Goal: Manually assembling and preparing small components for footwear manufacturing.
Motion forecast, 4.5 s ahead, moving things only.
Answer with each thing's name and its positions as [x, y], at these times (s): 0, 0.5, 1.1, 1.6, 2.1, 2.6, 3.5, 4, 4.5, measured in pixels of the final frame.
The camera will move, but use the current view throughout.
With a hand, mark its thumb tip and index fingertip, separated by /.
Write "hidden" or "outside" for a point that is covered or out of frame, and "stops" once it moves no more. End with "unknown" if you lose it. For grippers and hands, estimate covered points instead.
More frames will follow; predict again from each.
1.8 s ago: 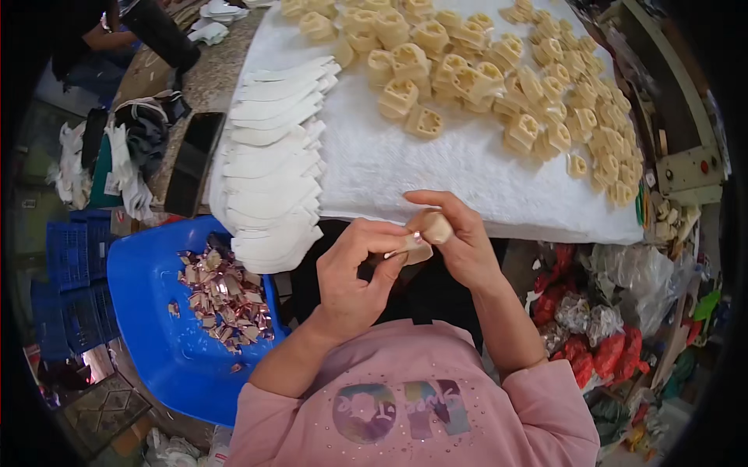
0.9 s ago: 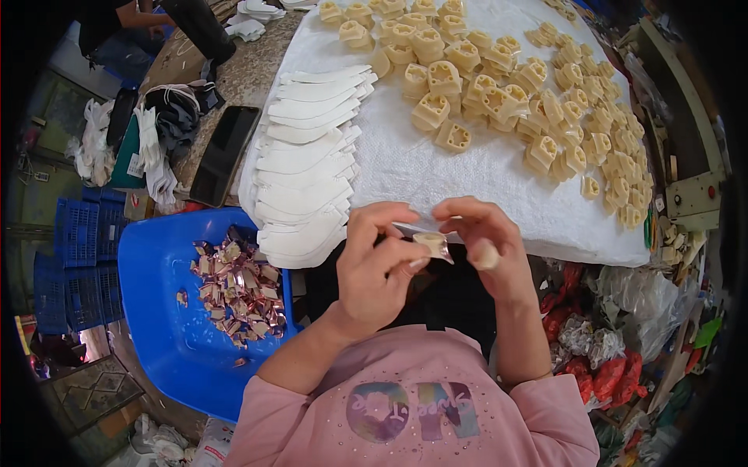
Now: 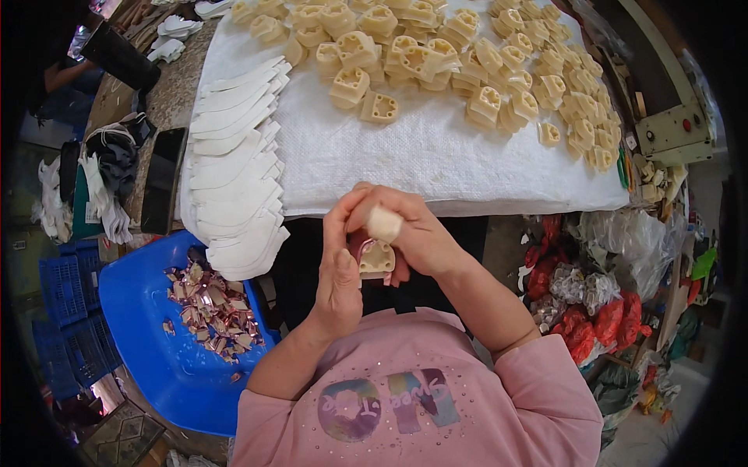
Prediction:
beige heel block with metallic pink cover: [375, 258] [352, 242] [354, 230] [374, 236] [379, 240] [373, 236] [351, 228] [192, 303] hidden
left hand: [339, 248]/[360, 194] [328, 230]/[330, 192] [310, 245]/[321, 174] [364, 252]/[360, 212] [391, 254]/[362, 224] [393, 237]/[356, 224] [355, 247]/[342, 235] [203, 301]/[193, 296] [273, 217]/[265, 188]
right hand: [363, 219]/[351, 229] [362, 249]/[339, 210] [375, 222]/[376, 190] [388, 203]/[380, 207] [396, 214]/[377, 218] [399, 207]/[372, 208] [353, 241]/[357, 216] [305, 177]/[290, 157] [283, 140]/[277, 132]

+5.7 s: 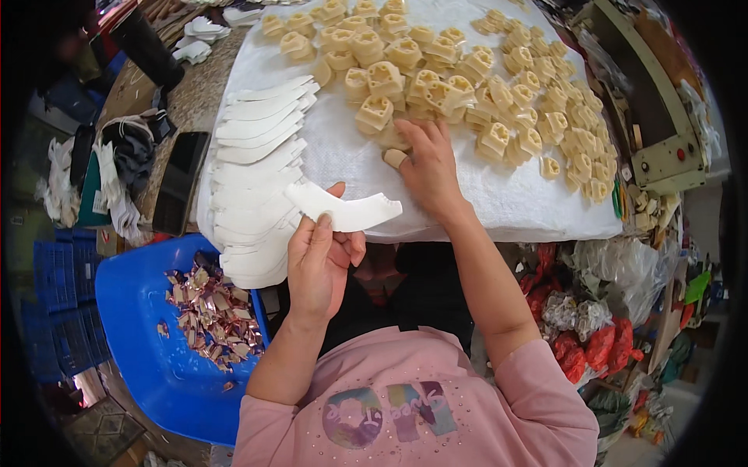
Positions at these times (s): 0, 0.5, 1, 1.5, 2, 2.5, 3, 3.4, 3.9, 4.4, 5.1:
beige plastic heel block: [397, 135] [437, 167] [391, 247] [388, 255] [380, 238] [383, 234] [391, 265] [391, 266] [375, 254] [400, 253] [391, 268]
curved white and metallic pink cover strip: [345, 211] [345, 218] [341, 231] [351, 243] [361, 237] [374, 236] [385, 257] [388, 262] [383, 236] [405, 244] [394, 268]
left hand: [324, 216]/[344, 190] [325, 225]/[346, 199] [339, 235]/[371, 214] [354, 254]/[376, 230] [337, 247]/[349, 232] [360, 255]/[372, 233] [383, 257]/[382, 245] [395, 265]/[386, 264] [369, 266]/[372, 266] [391, 273]/[395, 265] [385, 277]/[382, 281]
right hand: [404, 150]/[403, 123] [443, 177]/[447, 152] [404, 246]/[412, 227] [394, 254]/[403, 244] [399, 255]/[395, 241] [405, 247]/[394, 240] [410, 269]/[398, 260] [404, 271]/[393, 261] [412, 256]/[412, 242] [425, 259]/[403, 244] [396, 277]/[382, 239]

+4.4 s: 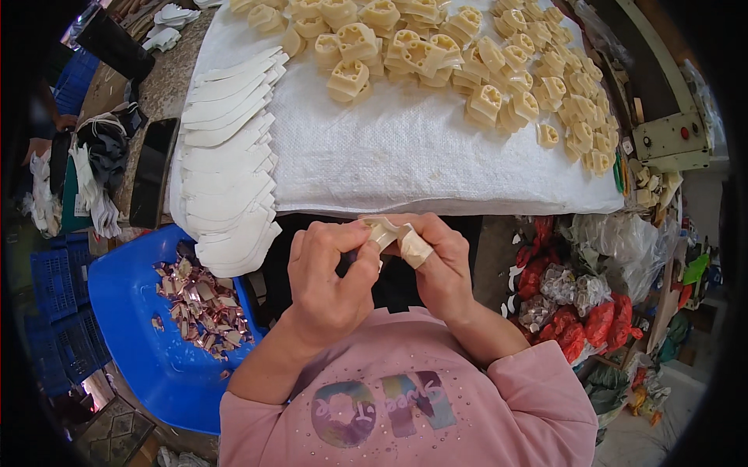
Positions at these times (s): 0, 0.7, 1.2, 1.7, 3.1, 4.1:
beige plastic heel block: [379, 232] [370, 250] [373, 235] [388, 242] [368, 255] [363, 244]
curved white and metallic pink cover strip: [385, 222] [374, 249] [370, 224] [380, 236] [368, 255] [360, 232]
left hand: [371, 255]/[373, 246] [365, 259]/[360, 265] [363, 230]/[354, 222] [371, 232]/[367, 225] [349, 244]/[347, 198] [331, 255]/[331, 175]
right hand: [408, 238]/[383, 221] [377, 259]/[360, 217] [379, 227]/[371, 215] [380, 230]/[389, 222] [357, 243]/[340, 233] [372, 211]/[368, 215]

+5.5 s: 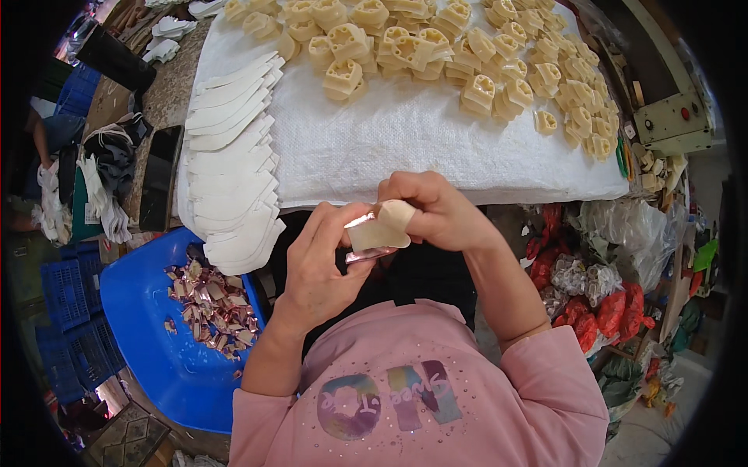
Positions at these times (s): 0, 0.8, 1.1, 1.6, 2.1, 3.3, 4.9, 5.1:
beige plastic heel block: [374, 235] [372, 225] [365, 223] [368, 217] [315, 216] hidden hidden hidden
curved white and metallic pink cover strip: [372, 235] [373, 221] [366, 220] [370, 212] [317, 209] hidden hidden hidden
left hand: [369, 249]/[366, 212] [393, 230]/[358, 217] [384, 224]/[352, 216] [359, 231]/[372, 221] [287, 218]/[324, 206] [229, 219]/[195, 197] [229, 215]/[208, 197] [217, 217]/[209, 201]
right hand: [380, 214]/[384, 218] [397, 199]/[374, 197] [379, 204]/[363, 196] [375, 231]/[360, 203] [424, 180]/[403, 121] [239, 193]/[217, 186] [235, 192]/[214, 190] [244, 192]/[220, 201]

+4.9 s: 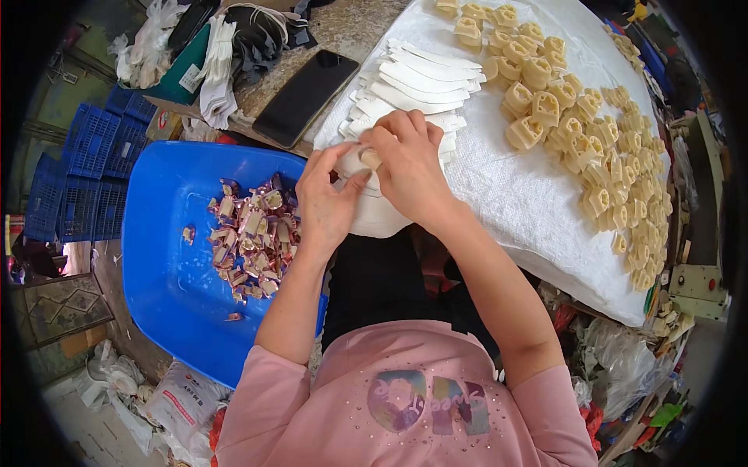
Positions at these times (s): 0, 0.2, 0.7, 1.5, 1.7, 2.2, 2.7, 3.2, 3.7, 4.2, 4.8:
curved white and metallic pink cover strip: [355, 163] [362, 169] [505, 178] [452, 200] [442, 200] [427, 184] [494, 181] [492, 181] [464, 182] [482, 222] [484, 236]
beige plastic heel block: [526, 132] [526, 132] [526, 132] [512, 127] [531, 136] [523, 166] [520, 169] [532, 209] [537, 210] [523, 261] [514, 260]
beige plastic heel block: hidden hidden hidden [509, 134] [527, 144] [519, 176] [517, 176] [515, 182] stops
left hand: [361, 174]/[351, 145] [346, 168]/[347, 150] [331, 157]/[317, 128] [453, 193]/[463, 196] [442, 192]/[456, 196] [424, 177]/[446, 177] [496, 176]/[509, 160] [501, 181]/[508, 167] [465, 176]/[479, 169] [486, 233]/[506, 225] [491, 249]/[506, 232]
right hand: [386, 160]/[370, 144] [394, 165]/[370, 158] [529, 168]/[539, 154] [502, 149]/[515, 126] [521, 157]/[537, 136] [512, 193]/[529, 164] [507, 192]/[508, 169] [529, 219]/[537, 195] [532, 230]/[547, 198] [518, 259]/[545, 256] [512, 258]/[538, 253]

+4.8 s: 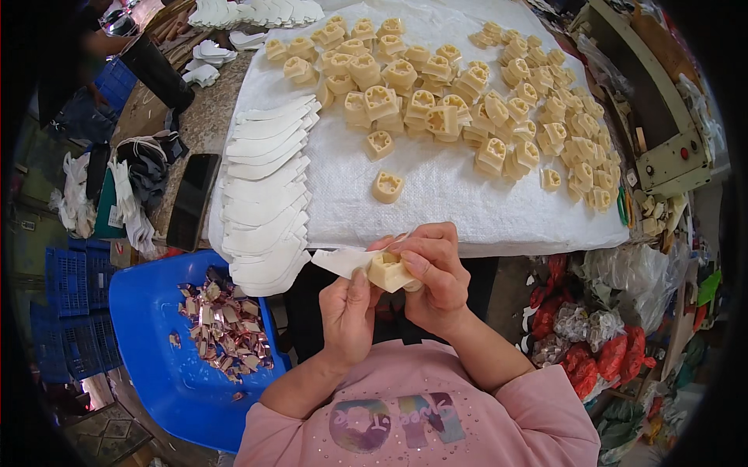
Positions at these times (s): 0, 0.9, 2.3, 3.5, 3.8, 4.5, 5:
curved white and metallic pink cover strip: [349, 262] [371, 263] [375, 244] [399, 280] [396, 289] [388, 263] [385, 268]
beige plastic heel block: [389, 271] [385, 259] [362, 256] [393, 283] [394, 290] [394, 275] [381, 267]
left hand: [357, 272]/[383, 245] [365, 270]/[367, 257] [352, 272]/[358, 268] [386, 281]/[379, 286] [389, 292]/[386, 298] [384, 268]/[372, 265] [378, 271]/[370, 268]
right hand: [401, 265]/[402, 256] [405, 277]/[397, 267] [381, 300]/[380, 273] [414, 271]/[399, 247] [399, 293]/[387, 266] [391, 266]/[391, 253] [408, 266]/[400, 244]

